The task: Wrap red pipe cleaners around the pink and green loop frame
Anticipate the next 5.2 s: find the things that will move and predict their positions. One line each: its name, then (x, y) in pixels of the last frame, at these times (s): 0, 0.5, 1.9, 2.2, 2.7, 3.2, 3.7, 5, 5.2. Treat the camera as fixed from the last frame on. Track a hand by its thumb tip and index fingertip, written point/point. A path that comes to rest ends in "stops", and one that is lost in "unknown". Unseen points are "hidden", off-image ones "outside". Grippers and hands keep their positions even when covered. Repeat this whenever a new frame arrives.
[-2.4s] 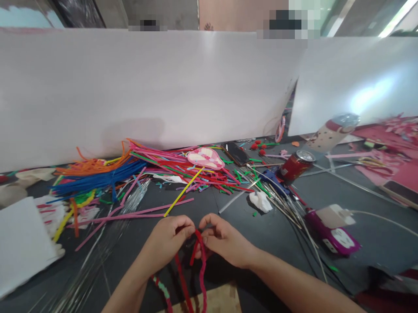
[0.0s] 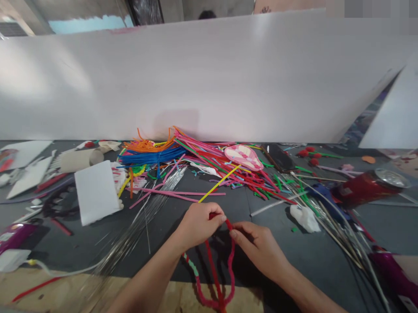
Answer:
right hand: (231, 230)/(228, 234) (233, 229)/(229, 240) (236, 231)/(233, 233) (235, 222)/(234, 230) (231, 229)/(232, 236) (236, 230)/(230, 232) (234, 231)/(231, 235) (232, 233)/(229, 216) (237, 221)/(233, 214)

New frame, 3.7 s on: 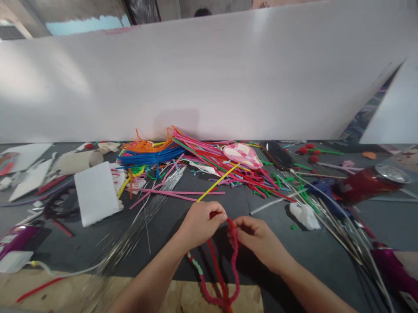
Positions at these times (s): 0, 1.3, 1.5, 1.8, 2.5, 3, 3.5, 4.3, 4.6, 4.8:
left hand: (224, 215)/(226, 220) (222, 214)/(225, 219) (223, 213)/(225, 219) (224, 213)/(226, 219) (222, 210)/(222, 216) (223, 211)/(225, 218) (223, 213)/(226, 219) (225, 213)/(228, 218) (229, 222)/(236, 221) (225, 222)/(230, 228)
right hand: (233, 230)/(230, 234) (231, 232)/(228, 215) (236, 220)/(232, 212) (234, 222)/(235, 225) (233, 223)/(235, 240) (227, 241)/(233, 242) (231, 236)/(229, 239) (233, 224)/(238, 239) (232, 226)/(239, 240) (228, 240)/(234, 244)

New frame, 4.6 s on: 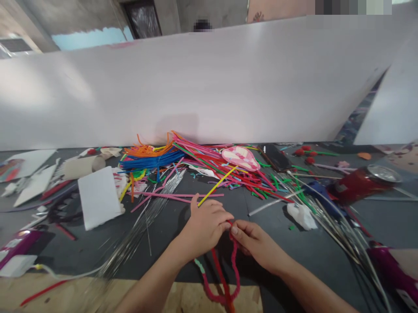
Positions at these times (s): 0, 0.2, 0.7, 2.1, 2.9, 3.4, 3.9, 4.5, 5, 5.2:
pink, green and red loop frame with handle: (216, 259) (212, 262) (214, 262) (223, 263) (220, 249) (224, 241) (232, 254) (223, 260) (221, 263) (220, 263)
left hand: (227, 223)/(234, 222) (224, 223)/(228, 229) (224, 222)/(226, 229) (232, 220)/(236, 228) (227, 206)/(230, 201) (208, 214)/(209, 209) (213, 221)/(218, 217) (220, 228)/(218, 210) (227, 224)/(230, 223) (228, 225)/(230, 224)
right hand: (230, 226)/(237, 241) (227, 240)/(233, 244) (228, 236)/(228, 242) (240, 231)/(237, 236) (237, 221)/(243, 232) (246, 207)/(246, 216) (239, 216)/(234, 213) (238, 234)/(231, 229) (241, 231)/(229, 239) (241, 231)/(233, 246)

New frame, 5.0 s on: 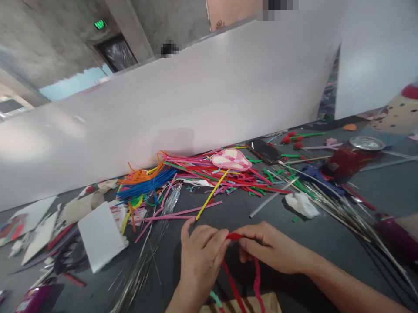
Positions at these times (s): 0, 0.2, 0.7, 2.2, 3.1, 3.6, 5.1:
pink, green and red loop frame with handle: (231, 278) (230, 278) (231, 277) (234, 270) (232, 269) (233, 264) (233, 264)
left hand: (225, 236)/(229, 234) (226, 237)/(229, 235) (228, 236)/(231, 234) (223, 239)/(225, 233) (212, 227)/(216, 224) (188, 219)/(191, 214) outside
right hand: (241, 240)/(231, 252) (242, 239)/(237, 258) (239, 240)/(232, 243) (240, 229)/(233, 231) (243, 225)/(242, 230) (249, 203)/(251, 211) outside/(414, 300)

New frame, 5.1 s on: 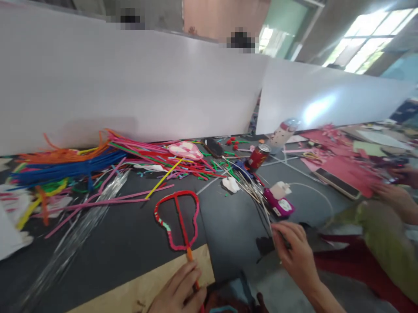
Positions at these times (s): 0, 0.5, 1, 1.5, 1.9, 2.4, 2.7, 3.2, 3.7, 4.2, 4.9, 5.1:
long red pipe cleaner: hidden hidden hidden hidden (188, 175) (201, 180) (194, 183) (198, 187) (197, 185) (204, 181) (205, 181) (203, 186)
pink and cream checkered woven piece: (185, 150) (185, 150) (185, 150) (185, 150) (185, 150) (185, 150) (185, 150) (184, 151) (138, 157) (70, 167) stops
left hand: (198, 296)/(203, 290) (194, 294)/(201, 290) (197, 301)/(197, 300) (193, 298)/(195, 295) (160, 215)/(166, 206) (135, 169)/(139, 174) (163, 147)/(166, 146) (176, 142)/(173, 142) unknown
right hand: (274, 232)/(269, 226) (266, 221)/(255, 212) (265, 223)/(258, 214) (204, 178)/(199, 175) (198, 171)/(195, 172) (212, 184)/(205, 182) (206, 189)/(199, 186) (210, 190)/(202, 187) (209, 191)/(203, 189) (211, 186)/(205, 186) (205, 184)/(203, 183) (194, 186)/(192, 188)

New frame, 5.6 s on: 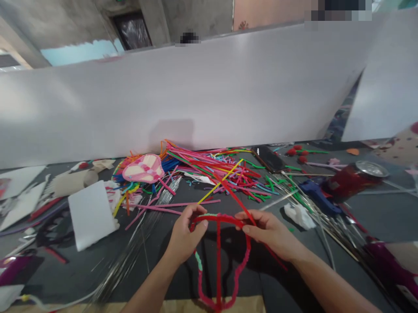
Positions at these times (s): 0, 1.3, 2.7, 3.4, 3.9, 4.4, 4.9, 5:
pink, green and red loop frame with handle: (219, 258) (223, 260) (222, 277) (219, 267) (219, 264) (219, 263) (223, 268) (225, 268)
long red pipe cleaner: (250, 217) (243, 218) (246, 232) (241, 225) (252, 232) (245, 228) (245, 223) (243, 229)
left hand: (204, 220)/(204, 211) (211, 222)/(217, 218) (228, 233)/(234, 235) (209, 221)/(210, 212) (208, 225)/(219, 219) (205, 226)/(205, 219) (209, 230)/(208, 229) (214, 233)/(210, 228)
right hand: (242, 228)/(235, 218) (237, 226)/(236, 230) (242, 245)/(236, 245) (236, 234)/(232, 235) (244, 225)/(238, 229) (245, 224)/(240, 230) (236, 228)/(234, 222) (232, 232)/(230, 230)

